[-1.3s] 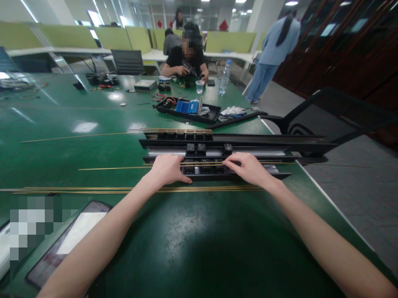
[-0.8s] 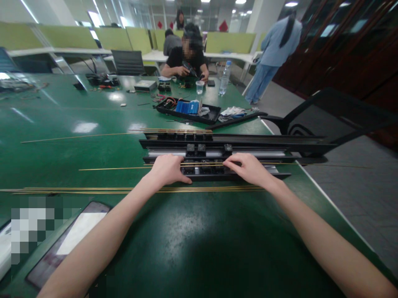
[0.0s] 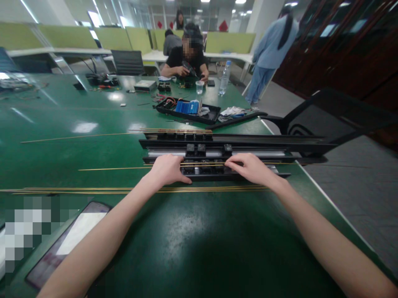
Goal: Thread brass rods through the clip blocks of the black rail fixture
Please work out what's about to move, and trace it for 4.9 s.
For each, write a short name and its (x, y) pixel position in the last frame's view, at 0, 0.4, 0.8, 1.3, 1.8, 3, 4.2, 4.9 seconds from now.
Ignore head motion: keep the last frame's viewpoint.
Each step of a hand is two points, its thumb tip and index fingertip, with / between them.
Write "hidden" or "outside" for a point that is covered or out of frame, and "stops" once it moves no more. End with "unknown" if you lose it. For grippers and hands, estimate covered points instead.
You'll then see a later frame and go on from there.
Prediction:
right hand: (227, 163)/(225, 167) (227, 164)/(226, 168) (229, 164)/(227, 168) (230, 164)/(229, 168) (232, 164)/(232, 169) (240, 164)/(241, 170) (250, 159)/(249, 163) (251, 159)/(252, 165)

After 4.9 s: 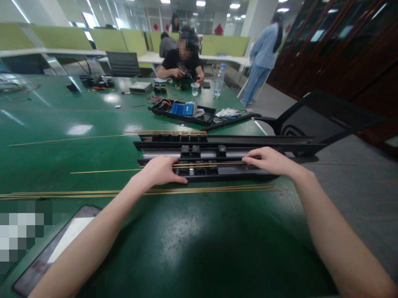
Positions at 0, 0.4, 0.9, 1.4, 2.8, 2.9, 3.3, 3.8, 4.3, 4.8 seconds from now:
right hand: (243, 159)/(245, 165) (243, 160)/(244, 165) (244, 159)/(244, 163) (241, 157)/(242, 161) (217, 162)/(220, 168) (217, 162)/(220, 169) (218, 162)/(220, 169) (221, 163)/(223, 169) (227, 163)/(230, 171) (236, 163)/(236, 170)

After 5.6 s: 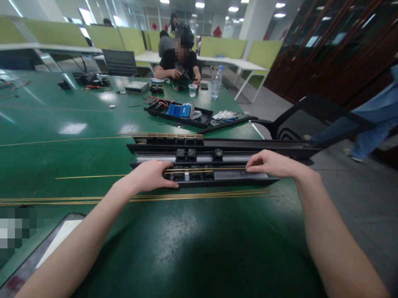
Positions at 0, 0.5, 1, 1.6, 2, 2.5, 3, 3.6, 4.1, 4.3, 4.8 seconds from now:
right hand: (246, 171)/(247, 173) (251, 171)/(252, 172) (258, 170)/(257, 171) (218, 165)/(222, 172) (212, 167)/(219, 175) (215, 169)/(218, 176) (216, 169)/(217, 175) (218, 169)/(218, 175) (226, 169)/(230, 176) (231, 169)/(234, 176) (243, 170)/(246, 175)

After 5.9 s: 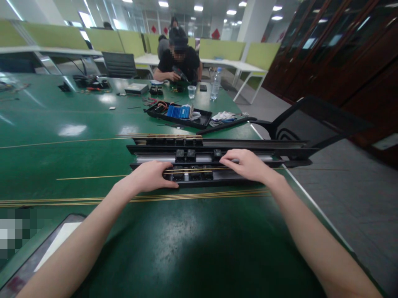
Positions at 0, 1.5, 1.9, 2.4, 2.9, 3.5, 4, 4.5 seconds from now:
right hand: (224, 161)/(222, 164) (215, 169)/(215, 172) (216, 169)/(215, 173) (218, 169)/(217, 173) (221, 168)/(221, 173) (228, 169)/(232, 176) (235, 169)/(239, 176) (241, 169)/(245, 175)

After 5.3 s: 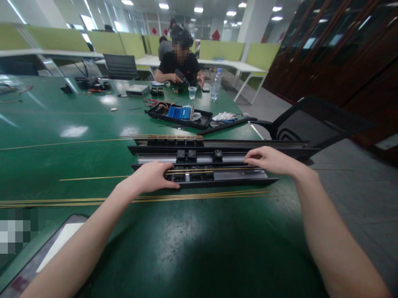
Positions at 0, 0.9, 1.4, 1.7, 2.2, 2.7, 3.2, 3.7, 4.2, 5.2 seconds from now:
right hand: (244, 162)/(244, 165) (215, 169)/(218, 175) (221, 169)/(226, 177) (225, 169)/(231, 177) (234, 169)/(243, 177) (245, 170)/(254, 176) (249, 170)/(258, 176) (240, 162)/(241, 166) (212, 168)/(214, 173) (212, 169)/(214, 175)

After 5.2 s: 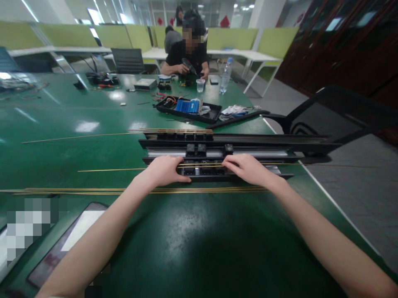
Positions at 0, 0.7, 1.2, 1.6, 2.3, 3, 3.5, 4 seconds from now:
right hand: (224, 163)/(225, 170) (226, 164)/(230, 171) (231, 165)/(236, 172) (238, 164)/(242, 172) (248, 162)/(252, 170) (255, 156)/(256, 165) (230, 161)/(232, 164) (226, 164)/(225, 164)

